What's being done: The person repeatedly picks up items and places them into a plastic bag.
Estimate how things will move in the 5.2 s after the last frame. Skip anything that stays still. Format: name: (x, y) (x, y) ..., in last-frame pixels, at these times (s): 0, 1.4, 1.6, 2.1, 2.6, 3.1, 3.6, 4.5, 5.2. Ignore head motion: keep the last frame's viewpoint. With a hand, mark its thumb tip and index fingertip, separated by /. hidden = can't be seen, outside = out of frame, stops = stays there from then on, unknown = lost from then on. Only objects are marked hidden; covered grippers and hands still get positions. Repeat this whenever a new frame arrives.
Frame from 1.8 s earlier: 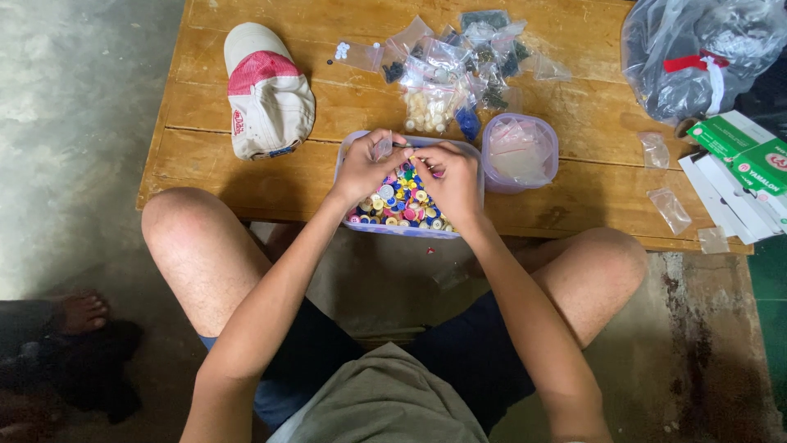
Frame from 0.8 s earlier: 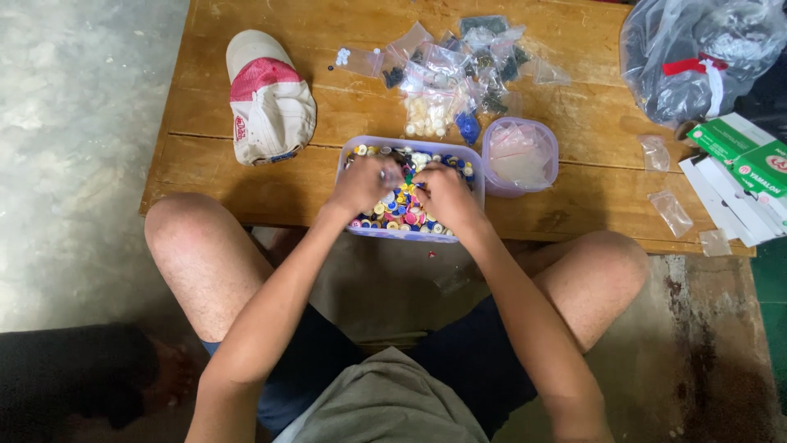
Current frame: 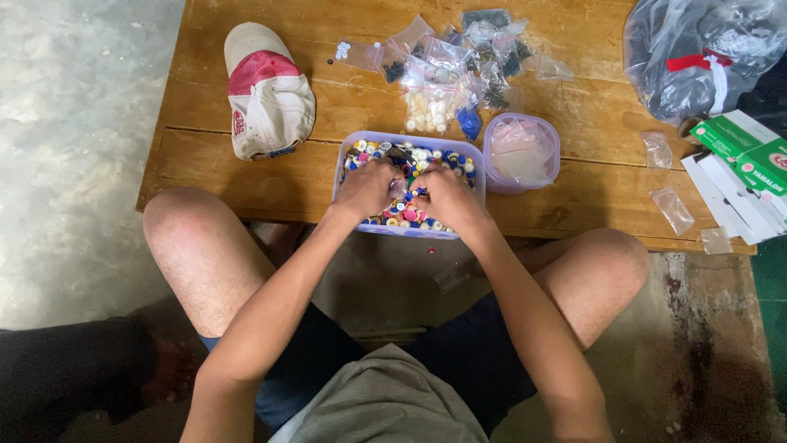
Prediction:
small clear plastic bag: (397, 188) (397, 184) (397, 186) (400, 187) (397, 187) (393, 191) (391, 184) (382, 154) (388, 162)
small yellow button: hidden hidden hidden hidden (409, 193) (407, 193) (407, 184) (412, 162) (418, 148)
left hand: (388, 194)/(401, 188) (392, 192)/(403, 185) (395, 197)/(404, 187) (395, 195)/(404, 189) (391, 199)/(399, 188) (396, 210)/(400, 192) (385, 191)/(396, 187) (410, 166)/(409, 162) (420, 172)/(412, 166)
right hand: (416, 201)/(412, 191) (425, 196)/(420, 190) (424, 199)/(421, 192) (415, 197)/(411, 195) (414, 196)/(410, 189) (413, 196)/(408, 192) (411, 185)/(409, 180) (414, 169)/(412, 158) (421, 154)/(419, 143)

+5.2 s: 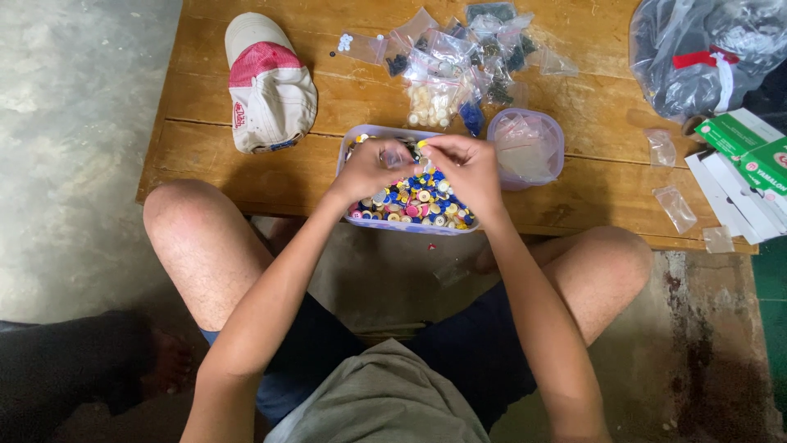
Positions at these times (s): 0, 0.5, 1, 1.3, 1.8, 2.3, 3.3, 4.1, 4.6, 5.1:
small clear plastic bag: (391, 158) (395, 161) (396, 144) (389, 157) (390, 159) (393, 150) (390, 181) stops
left hand: (423, 168)/(415, 162) (415, 179)/(401, 176) (407, 153)/(402, 149) (394, 172)/(382, 172) (398, 176)/(391, 183) (402, 161)/(393, 172) (394, 192)/(396, 185) (395, 180)/(399, 171) (389, 189)/(392, 183) (391, 184)/(398, 181)
right hand: (425, 150)/(423, 138) (406, 166)/(401, 158) (438, 143)/(432, 134) (426, 182)/(420, 170) (419, 179)/(413, 174) (425, 171)/(411, 162) (426, 192)/(424, 180) (416, 181)/(414, 171) (429, 172)/(418, 166) (426, 176)/(421, 172)

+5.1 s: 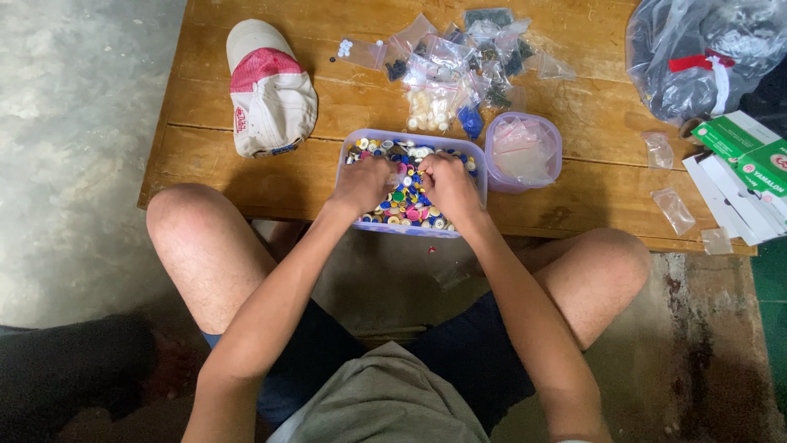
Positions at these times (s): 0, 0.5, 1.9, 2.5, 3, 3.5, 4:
small clear plastic bag: (392, 178) (388, 169) (384, 152) (380, 154) (377, 150) (380, 151) (400, 172)
left hand: (391, 186)/(397, 182) (392, 178)/(396, 172) (410, 152)/(411, 150) (407, 152)/(405, 162) (401, 149)/(408, 146) (407, 150)/(409, 149) (428, 185)/(422, 192)
right hand: (426, 177)/(420, 173) (417, 173)/(408, 169) (418, 154)/(420, 149) (414, 159)/(415, 148) (415, 158)/(417, 151) (409, 170)/(404, 161) (406, 163)/(402, 155)

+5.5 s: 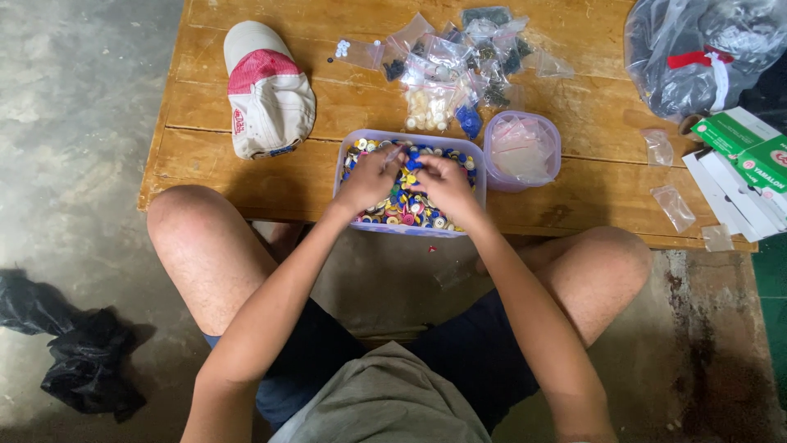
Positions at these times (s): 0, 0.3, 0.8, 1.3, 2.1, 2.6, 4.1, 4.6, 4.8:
small clear plastic bag: (391, 155) (383, 151) (397, 171) (394, 167) (391, 159) (388, 159) (385, 178) stops
left hand: (399, 157)/(407, 167) (396, 146)/(402, 159) (408, 184)/(410, 168) (385, 180)/(401, 168) (408, 170)/(406, 159) (404, 164)/(407, 155) (374, 184)/(388, 177) (369, 178)/(381, 175) (367, 178)/(383, 172)
right hand: (418, 174)/(410, 164) (426, 170)/(408, 155) (422, 170)/(409, 153) (422, 172)/(410, 153) (420, 165)/(414, 151) (422, 165)/(417, 152) (421, 172)/(410, 167) (399, 188)/(395, 178) (399, 187)/(394, 176)

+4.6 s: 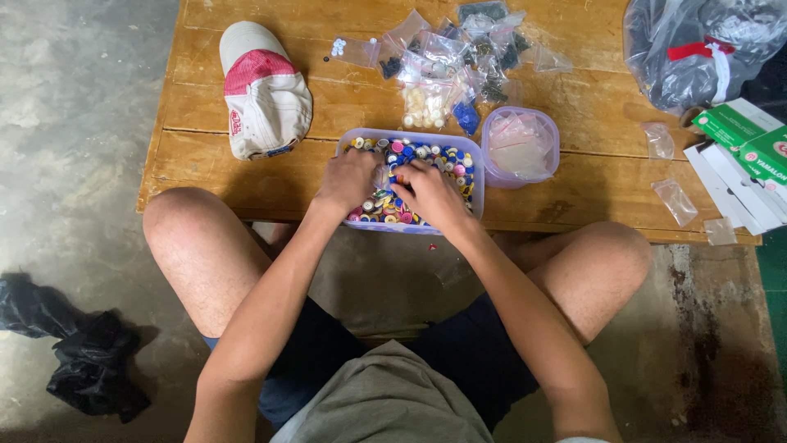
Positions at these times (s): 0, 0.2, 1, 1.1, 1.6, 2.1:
left hand: (367, 177)/(379, 173) (365, 177)/(381, 171) (365, 185)/(383, 175) (364, 186)/(383, 176) (364, 188)/(382, 185) (373, 195)/(377, 179)

